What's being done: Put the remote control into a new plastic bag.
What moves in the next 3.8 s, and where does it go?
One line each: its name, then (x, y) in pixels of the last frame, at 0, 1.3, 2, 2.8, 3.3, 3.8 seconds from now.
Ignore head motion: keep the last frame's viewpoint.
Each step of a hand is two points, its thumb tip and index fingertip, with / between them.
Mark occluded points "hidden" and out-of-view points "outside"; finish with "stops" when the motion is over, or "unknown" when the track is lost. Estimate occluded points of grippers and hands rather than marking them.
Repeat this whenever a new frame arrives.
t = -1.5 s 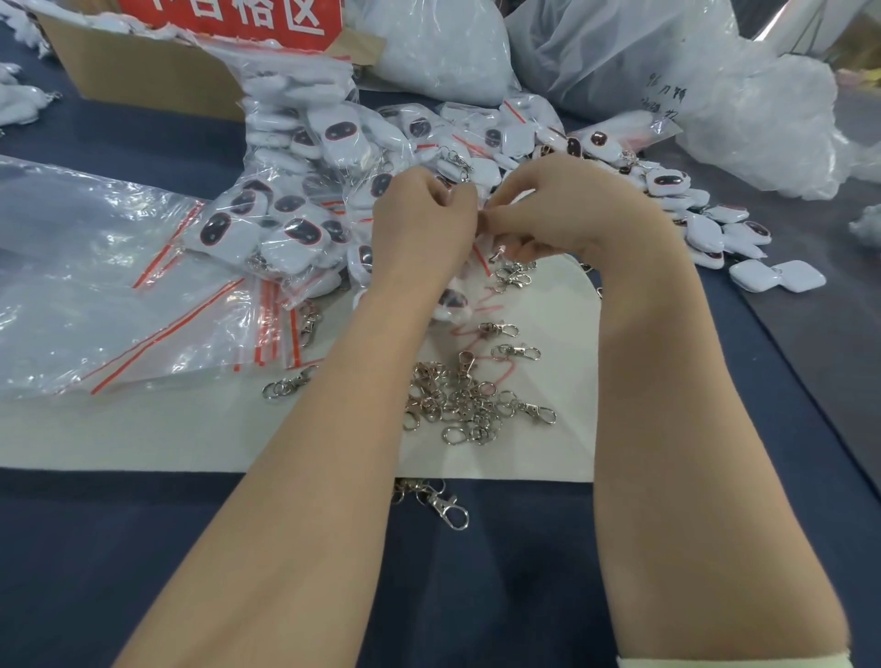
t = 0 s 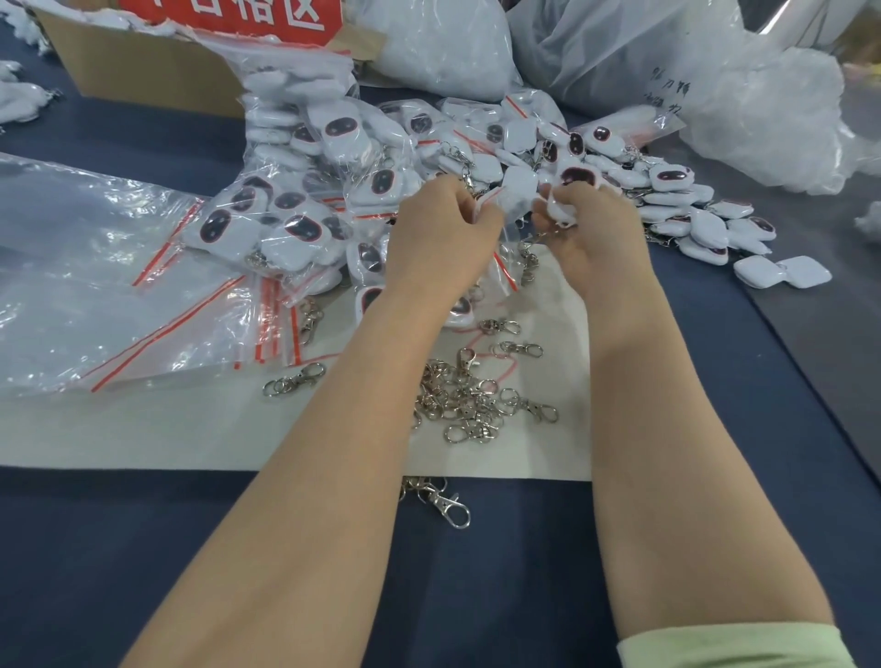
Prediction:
white keychain remote control: (571, 190) (542, 128) (496, 206) hidden hidden hidden
left hand: (488, 203)/(479, 216) (479, 193)/(473, 213) (473, 159)/(463, 177) (478, 189)/(466, 205) stops
right hand: (552, 195)/(558, 187) (528, 142)/(530, 134) (520, 199)/(497, 194) (533, 218)/(559, 205) (525, 216)/(547, 206) (555, 177)/(560, 189)

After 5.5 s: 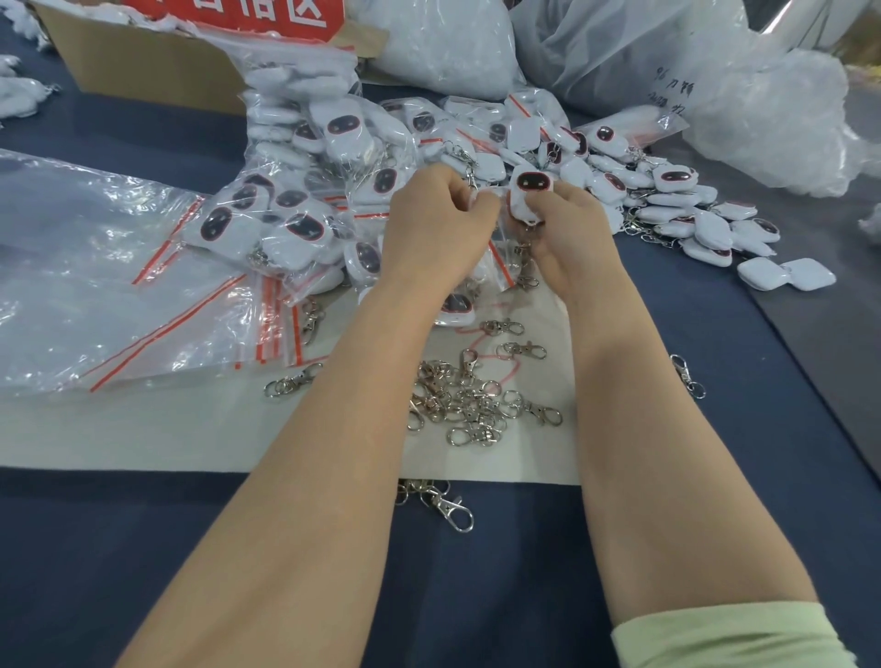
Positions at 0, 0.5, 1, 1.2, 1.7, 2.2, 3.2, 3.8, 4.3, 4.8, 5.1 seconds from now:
clear zip bag with red seal: (468, 280) (457, 279) (446, 278) (455, 281) (447, 274) (454, 278) (461, 281) (460, 282) (456, 281) (442, 250) (445, 267)
white keychain remote control: hidden hidden hidden hidden hidden (567, 161) (528, 196) (518, 197) (532, 149) hidden hidden

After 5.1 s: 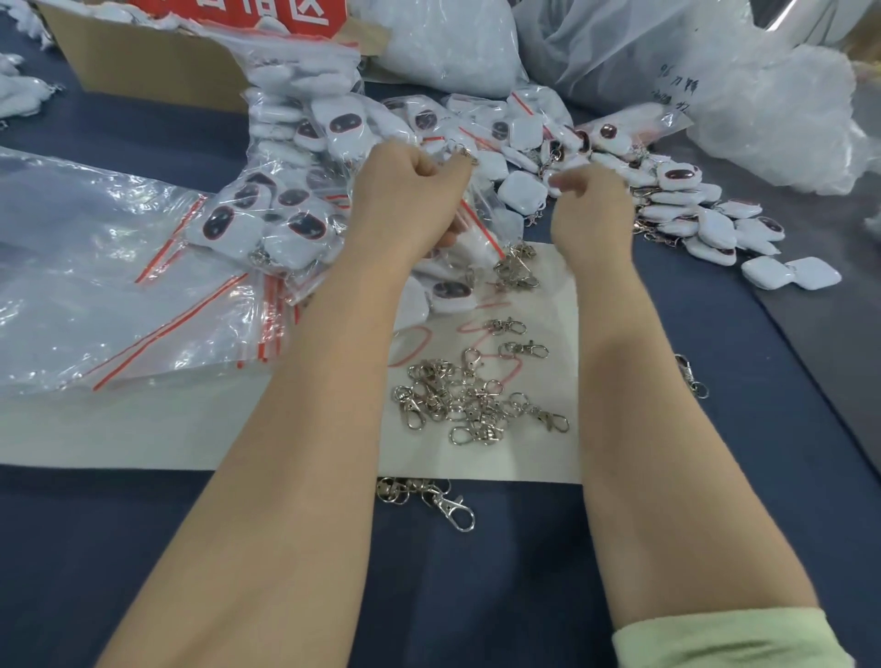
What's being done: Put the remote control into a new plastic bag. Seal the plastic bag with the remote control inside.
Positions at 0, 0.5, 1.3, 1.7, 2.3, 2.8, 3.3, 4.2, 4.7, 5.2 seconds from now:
clear zip bag with red seal: (447, 264) (450, 268) (452, 272) (453, 274) (453, 272) (449, 246) (455, 170) (461, 187) (467, 196) (462, 198)
white keychain remote control: (522, 191) (523, 192) (548, 191) (542, 194) (546, 168) hidden hidden hidden hidden hidden
left hand: (463, 159)/(451, 190) (464, 169)/(455, 200) (468, 171)/(459, 196) (472, 172)/(461, 199) (471, 174)/(461, 199) (461, 125)/(453, 176) (423, 19)/(436, 79) (415, 74)/(432, 96) (446, 83)/(450, 94) (449, 91)/(457, 101)
right hand: (574, 201)/(553, 176) (510, 184)/(514, 186) (534, 188)/(542, 185) (548, 183)/(539, 182) (537, 179)/(537, 160) (480, 183)/(469, 197) (475, 102)/(495, 130) (499, 97)/(510, 72) (475, 89)/(476, 101) (462, 102)/(465, 109)

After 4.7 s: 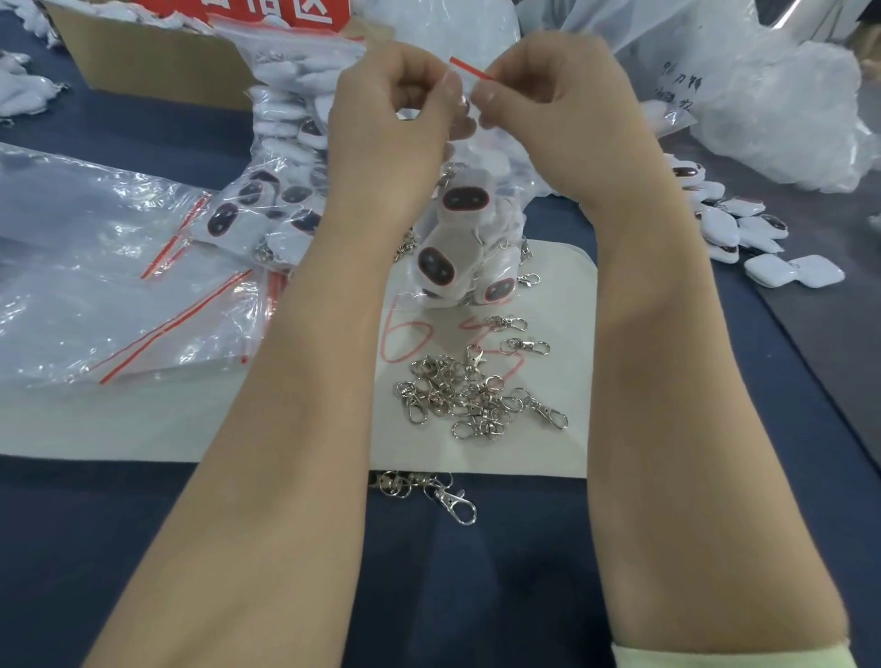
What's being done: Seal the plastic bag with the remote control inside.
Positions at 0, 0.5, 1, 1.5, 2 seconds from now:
clear zip bag with red seal: (468, 193) (463, 196) (469, 202) (470, 191) (462, 142)
left hand: (447, 80)/(451, 91) (451, 88)/(458, 98) (421, 96)/(430, 102) (427, 81)/(438, 86) (463, 186)/(458, 182)
right hand: (476, 86)/(477, 99) (463, 99)/(467, 106) (533, 148)/(525, 156) (513, 138)/(514, 134) (492, 202)/(479, 183)

